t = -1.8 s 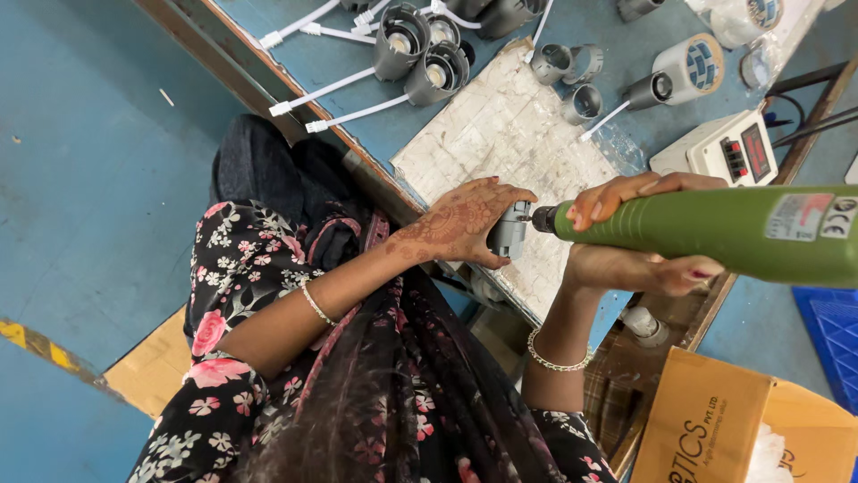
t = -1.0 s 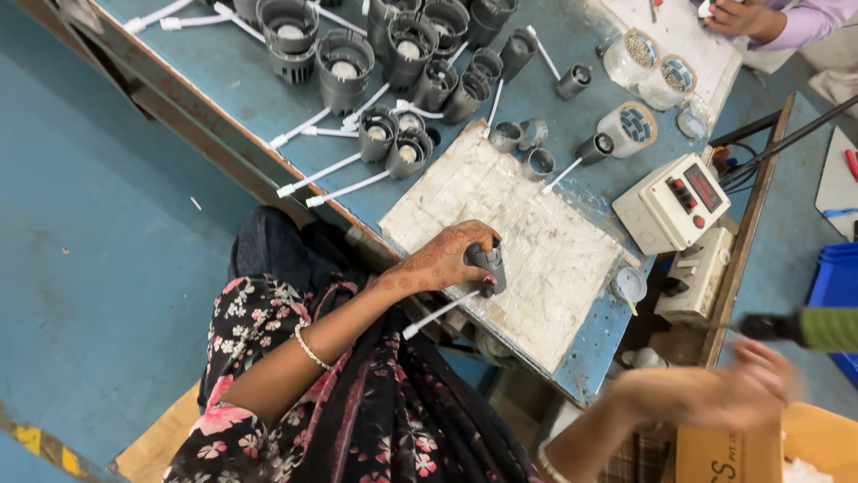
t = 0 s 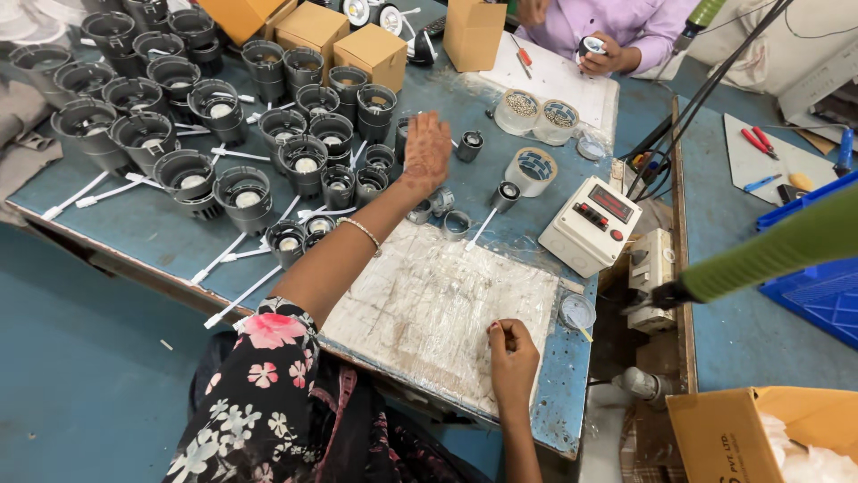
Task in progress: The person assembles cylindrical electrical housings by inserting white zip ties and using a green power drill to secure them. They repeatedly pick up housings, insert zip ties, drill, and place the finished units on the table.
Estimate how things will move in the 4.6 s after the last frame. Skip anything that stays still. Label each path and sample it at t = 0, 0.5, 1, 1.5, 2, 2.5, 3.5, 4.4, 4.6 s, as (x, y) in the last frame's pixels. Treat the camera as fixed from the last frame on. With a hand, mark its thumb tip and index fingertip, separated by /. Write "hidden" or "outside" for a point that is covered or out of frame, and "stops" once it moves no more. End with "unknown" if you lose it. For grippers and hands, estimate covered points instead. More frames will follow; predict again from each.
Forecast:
gray cylindrical housing with white lead: (505, 196) (510, 194) (440, 243) (392, 330) stops
gray ring collar: (456, 224) (456, 224) (456, 224) (456, 224) (446, 277) (415, 322) (428, 315) (417, 325) (433, 319)
left hand: (443, 151)/(443, 129) (519, 207)/(508, 179) (455, 267)/(447, 228) (417, 352)/(391, 298) (410, 353)/(396, 316) stops
right hand: (496, 327)/(493, 331) (495, 327)/(493, 333) (488, 331)/(485, 338) (471, 254)/(461, 231) (438, 300)/(441, 287) (393, 352)/(398, 303) (414, 336)/(410, 294) (411, 346)/(399, 300) (424, 348)/(421, 295)

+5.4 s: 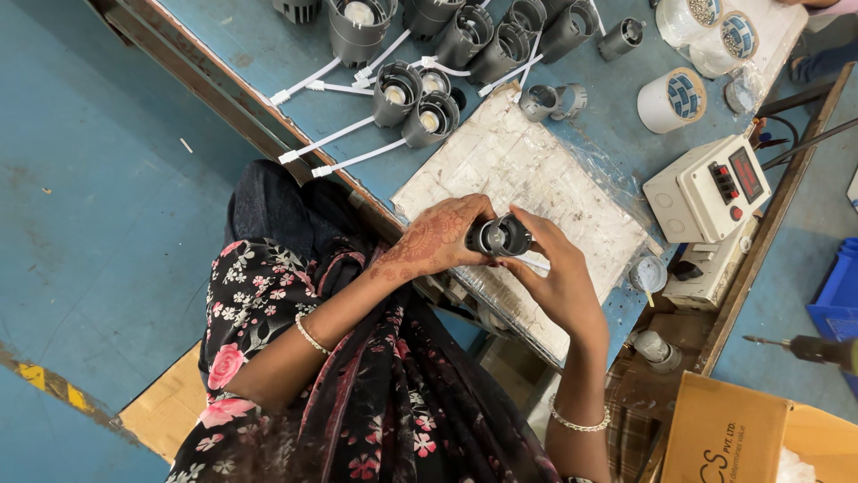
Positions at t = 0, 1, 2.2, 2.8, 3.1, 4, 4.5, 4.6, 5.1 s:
gray cylindrical housing with white lead: (485, 237) (501, 249) (494, 274) stops
gray ring collar: (509, 236) (515, 231) (498, 249) stops
left hand: (498, 264)/(488, 219) (503, 288)/(498, 197) (498, 299)/(516, 234) stops
right hand: (495, 267)/(510, 208) (504, 262)/(523, 225) (600, 230)/(599, 224) (579, 222)/(583, 217) (575, 220)/(579, 216) (574, 216)/(576, 208) (575, 213)/(579, 211) (573, 214)/(577, 213) (505, 261)/(506, 260)

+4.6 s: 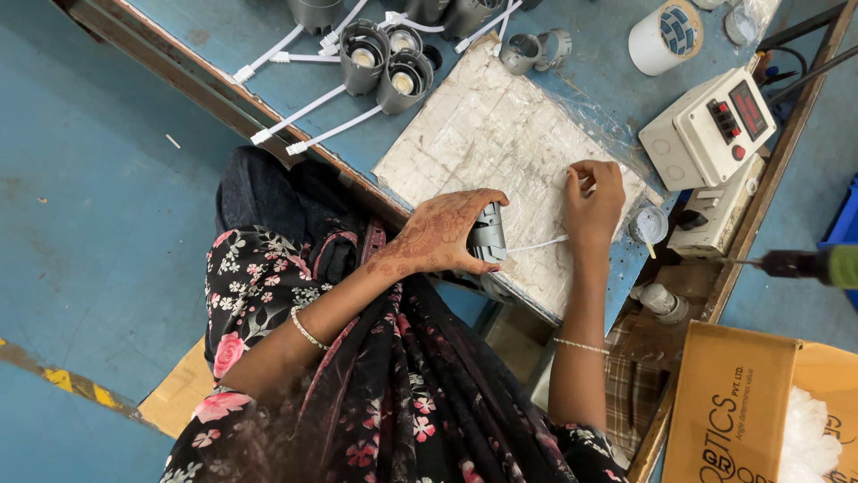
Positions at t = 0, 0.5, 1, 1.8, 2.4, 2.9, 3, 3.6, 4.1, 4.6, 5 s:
green electric screwdriver: (818, 266) (818, 266) (818, 266) (818, 266) (818, 266) (847, 119) (838, 131) (705, 243) (691, 230) (687, 229) (676, 231)
right hand: (567, 172)/(571, 171) (497, 228)/(498, 227) (499, 227)/(502, 227) (502, 221)/(514, 221) (728, 270)/(745, 265) outside outside (748, 295)/(669, 208) (715, 284)/(645, 201) (705, 278)/(636, 203) (685, 279)/(625, 201)

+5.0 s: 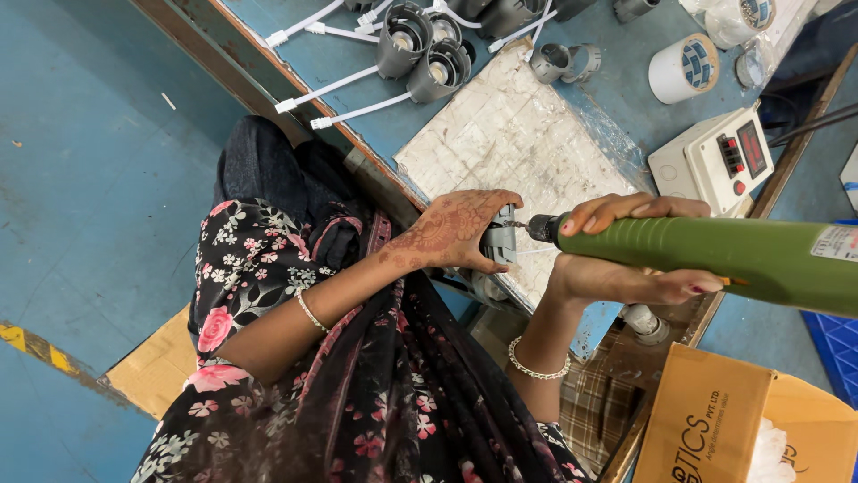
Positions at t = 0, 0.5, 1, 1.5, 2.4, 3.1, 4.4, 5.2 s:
green electric screwdriver: (708, 250) (697, 230) (742, 234) outside stops
gray cylindrical housing with white lead: (500, 244) (499, 244) (500, 244) (512, 220) (498, 213) (499, 218) (519, 233) (506, 248)
gray ring collar: (503, 217) (503, 217) (503, 218) (512, 187) (509, 181) (508, 190) (529, 205) (507, 212)
left hand: (509, 270)/(517, 201) (506, 270)/(518, 200) (508, 272)/(518, 200) (515, 250)/(533, 168) (510, 245)/(521, 166) (488, 247)/(526, 173) (514, 258)/(545, 186) (534, 212)/(534, 223)
right hand: (708, 297)/(652, 216) (686, 274)/(629, 201) (753, 266)/(691, 186) (627, 272)/(726, 249) (529, 222)/(528, 216) (590, 188)/(596, 184) (503, 230)/(506, 212) (480, 254)/(502, 215)

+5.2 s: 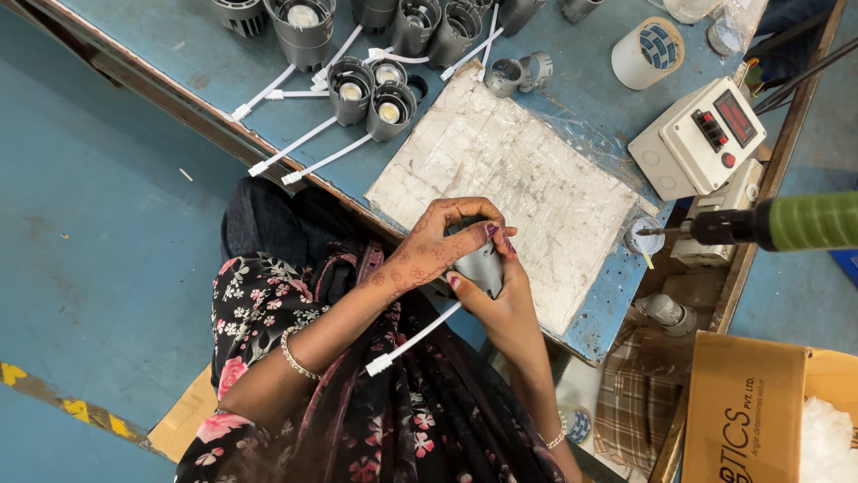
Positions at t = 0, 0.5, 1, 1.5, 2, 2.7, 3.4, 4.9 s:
green electric screwdriver: (784, 224) (784, 224) (784, 224) (784, 224) (784, 224) (784, 224) (784, 224) (690, 171)
gray cylindrical housing with white lead: (479, 268) (485, 258) (479, 236) stops
gray ring collar: (473, 233) (475, 226) (484, 209) stops
left hand: (493, 230)/(497, 240) (484, 240)/(507, 192) (477, 274)/(496, 186) stops
right hand: (455, 278)/(476, 236) (460, 268)/(482, 242) (484, 235)/(497, 229) (530, 218)/(530, 210) (529, 218)/(537, 209) (494, 219)/(496, 207) (822, 251)/(840, 242) (701, 210)/(646, 155)

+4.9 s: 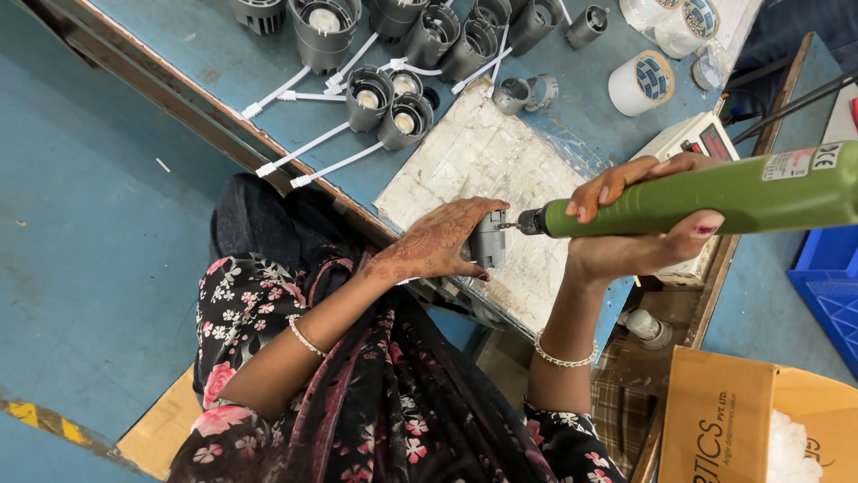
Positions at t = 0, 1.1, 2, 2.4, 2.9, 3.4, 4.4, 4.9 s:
green electric screwdriver: (697, 199) (676, 203) outside stops
gray cylindrical housing with white lead: (488, 246) (484, 246) (508, 219) outside outside outside outside hidden
gray cylindrical housing with white lead: (586, 27) (586, 27) (586, 27) (586, 27) (586, 27) (595, 23) (500, 239) (496, 236)
gray ring collar: (491, 221) (487, 220) (503, 194) hidden hidden hidden outside hidden
gray ring collar: (542, 93) (542, 93) (542, 93) (542, 93) (542, 93) (542, 93) (542, 93) (574, 157)
left hand: (483, 280)/(503, 203) (484, 270)/(499, 206) (512, 227)/(496, 200) (627, 9)/outside outside (587, 33)/(609, 14) (500, 265)/(524, 220) (491, 262)/(515, 208)
right hand: (709, 235)/(655, 181) (641, 231)/(613, 185) (644, 261)/(648, 255) (577, 236)/(575, 236) (571, 228)/(571, 227) (571, 226)/(572, 225) (548, 118)/(571, 100) (592, 173)/(593, 163)

